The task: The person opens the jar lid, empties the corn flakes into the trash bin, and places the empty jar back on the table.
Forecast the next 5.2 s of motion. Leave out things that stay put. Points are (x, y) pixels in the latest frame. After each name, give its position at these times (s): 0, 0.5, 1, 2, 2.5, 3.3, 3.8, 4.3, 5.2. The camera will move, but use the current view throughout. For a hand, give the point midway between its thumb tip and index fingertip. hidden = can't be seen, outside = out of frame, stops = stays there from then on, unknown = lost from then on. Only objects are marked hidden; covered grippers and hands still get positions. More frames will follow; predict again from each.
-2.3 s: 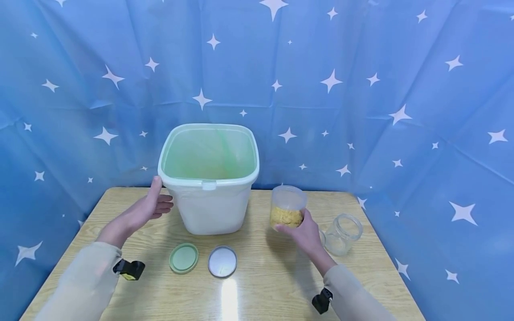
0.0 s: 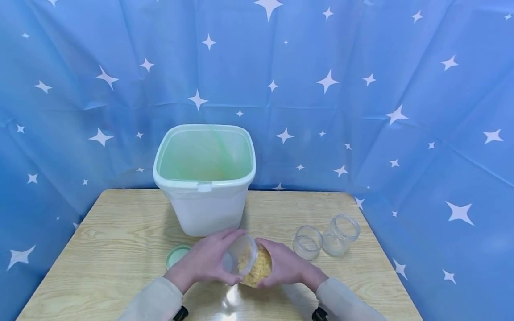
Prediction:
left hand: (251, 255) (247, 249) (247, 259) (245, 262) (246, 256) (245, 250) (243, 262) (247, 256) (246, 249)

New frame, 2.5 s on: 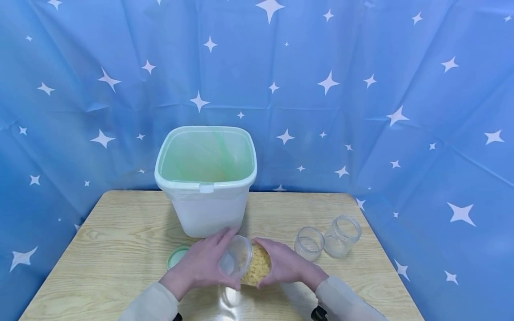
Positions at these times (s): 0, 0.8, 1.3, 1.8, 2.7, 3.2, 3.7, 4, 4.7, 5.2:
translucent plastic lid: (236, 257) (236, 257) (235, 259) (236, 257) (236, 254) (235, 257) (235, 255) (235, 253) (225, 253) (209, 255)
left hand: (247, 257) (246, 251) (245, 263) (249, 257) (248, 250) (245, 259) (246, 252) (246, 250) (236, 250) (220, 254)

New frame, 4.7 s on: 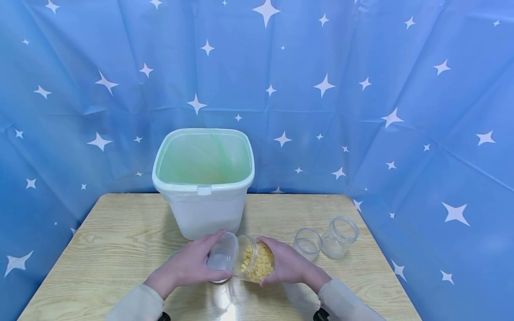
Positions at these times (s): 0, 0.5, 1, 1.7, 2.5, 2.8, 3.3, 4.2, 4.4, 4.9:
wide clear jar of corn flakes: (255, 260) (254, 260) (255, 262) (255, 263) (256, 264) (256, 264) (256, 263) (257, 255) (258, 251) (261, 244)
translucent plastic lid: (223, 255) (207, 257) (181, 255) (149, 245) (145, 250) (148, 256) stops
left hand: (234, 252) (218, 255) (192, 254) (157, 241) (148, 247) (149, 252) (151, 258) (154, 229) (161, 213) (161, 190)
right hand: (264, 261) (266, 261) (267, 263) (267, 265) (268, 265) (268, 265) (268, 265) (270, 257) (270, 253) (273, 248)

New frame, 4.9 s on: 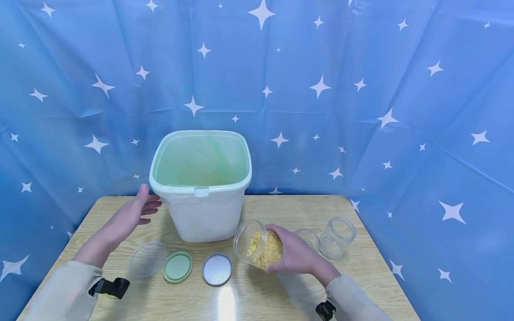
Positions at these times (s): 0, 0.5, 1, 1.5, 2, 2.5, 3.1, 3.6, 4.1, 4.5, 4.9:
wide clear jar of corn flakes: (259, 245) (262, 239) (270, 225) (278, 209) (282, 195) (285, 177) (283, 154) (270, 144) (257, 137) (249, 137) (246, 136)
right hand: (271, 248) (274, 242) (282, 227) (290, 212) (293, 200) (298, 183) (298, 160) (285, 146) (272, 135) (264, 133) (260, 133)

